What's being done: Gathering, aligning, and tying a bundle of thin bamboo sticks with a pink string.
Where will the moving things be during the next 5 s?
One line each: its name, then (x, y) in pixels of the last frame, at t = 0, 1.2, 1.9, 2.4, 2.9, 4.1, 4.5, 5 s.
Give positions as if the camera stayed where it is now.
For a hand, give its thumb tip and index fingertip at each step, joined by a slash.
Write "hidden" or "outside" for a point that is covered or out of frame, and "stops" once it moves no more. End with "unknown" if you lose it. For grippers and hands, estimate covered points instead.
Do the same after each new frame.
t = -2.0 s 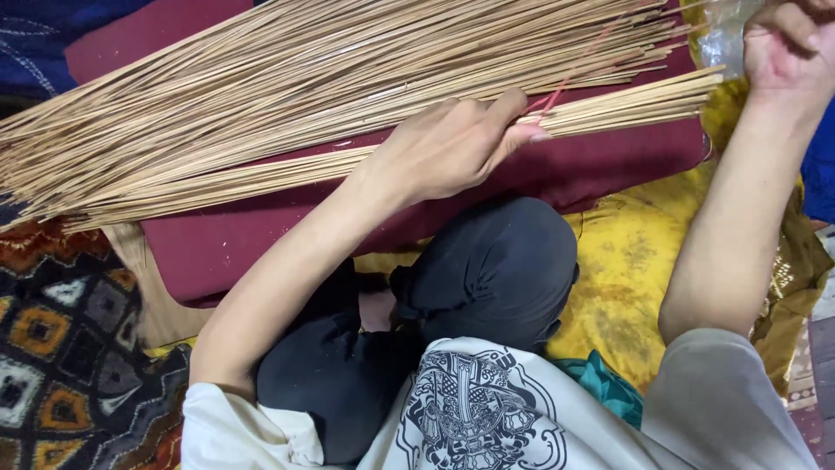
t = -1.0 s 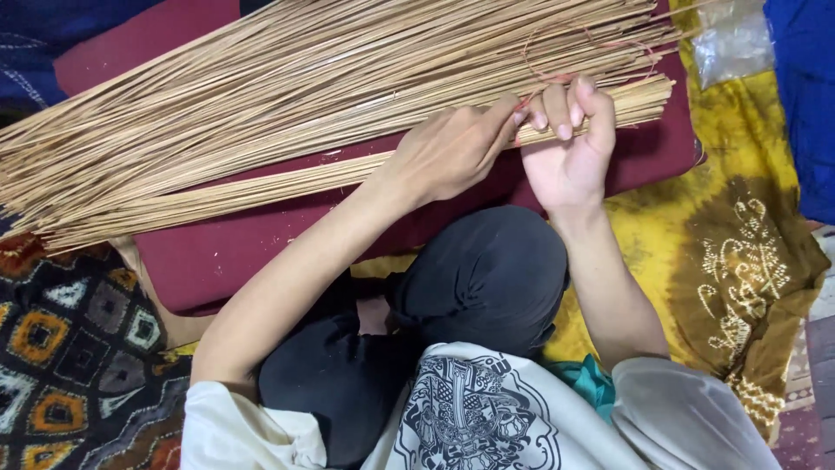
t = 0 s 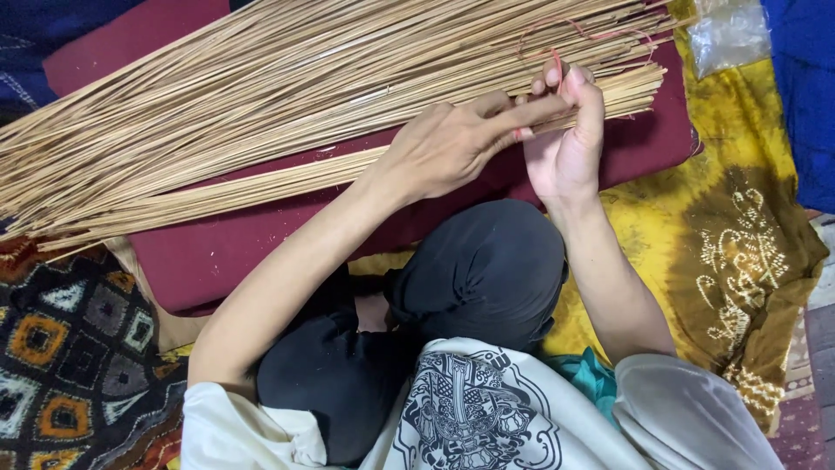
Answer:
small bundle of bamboo sticks: (352, 166) (351, 136) (361, 159) (379, 158) (361, 148) (362, 134) stops
pink string: (558, 72) (499, 111) (523, 101) (535, 94) (514, 102) (493, 87) (490, 85) (494, 95)
left hand: (522, 133)/(559, 104) (511, 100)/(539, 27) (512, 105)/(509, 101) (520, 121)/(516, 109) (499, 94)/(513, 58) (503, 51)/(498, 19) (490, 34)/(498, 3) (494, 52)/(502, 13)
right hand: (580, 78)/(566, 82) (513, 150)/(501, 140) (559, 108)/(542, 108) (588, 34)/(582, 2) (505, 85)/(485, 97) (488, 113)/(515, 71) (506, 120)/(494, 119) (478, 134)/(483, 81)

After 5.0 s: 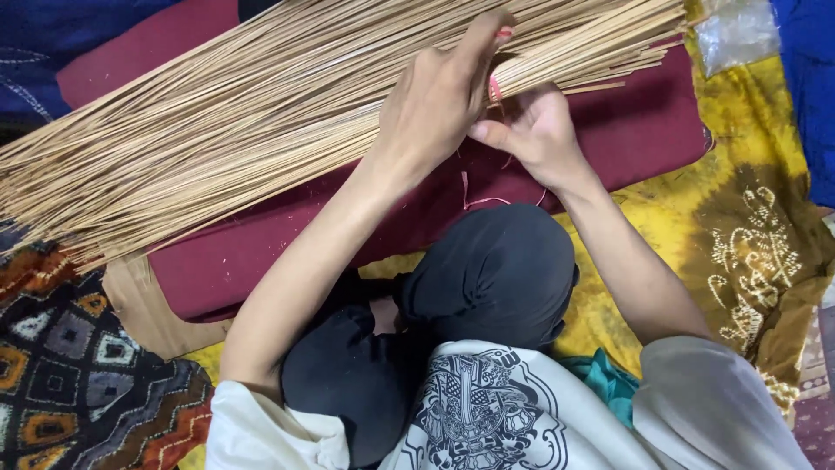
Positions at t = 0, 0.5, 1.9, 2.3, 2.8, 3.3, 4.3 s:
small bundle of bamboo sticks: (368, 136) (368, 139) (343, 151) (340, 147) (339, 160) (337, 160) (336, 171)
pink string: (496, 94) (527, 130) (528, 112) (530, 108) (475, 120) (478, 111) (489, 182)
left hand: (496, 51)/(503, 12) (492, 53)/(502, 9) (479, 76)/(474, 61) (476, 84)/(470, 65) (477, 88)/(478, 44) (481, 83)/(479, 25) (497, 103)/(481, 123)
right hand: (481, 134)/(485, 80) (509, 113)/(513, 55) (680, 52)/(662, 15) (655, 60)/outside (474, 131)/(487, 55) (473, 129)/(477, 85) (486, 137)/(501, 74)

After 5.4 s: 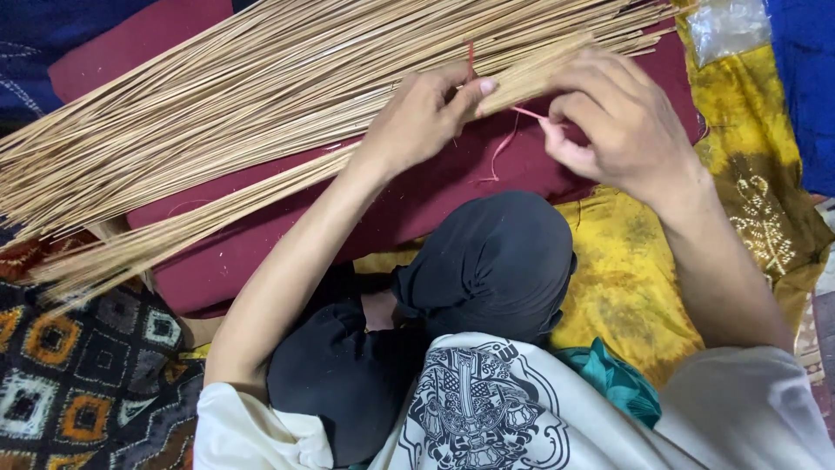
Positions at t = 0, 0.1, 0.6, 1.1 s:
small bundle of bamboo sticks: (329, 164) (331, 162) (331, 157) (354, 156)
pink string: (519, 112) (522, 115) (496, 143) (506, 111)
left hand: (489, 84)/(471, 114) (490, 82)/(473, 111) (469, 55)/(464, 89) (506, 91)/(500, 111)
right hand: (555, 110)/(563, 115) (552, 121)/(555, 127) (524, 185)/(516, 177) (557, 97)/(532, 108)

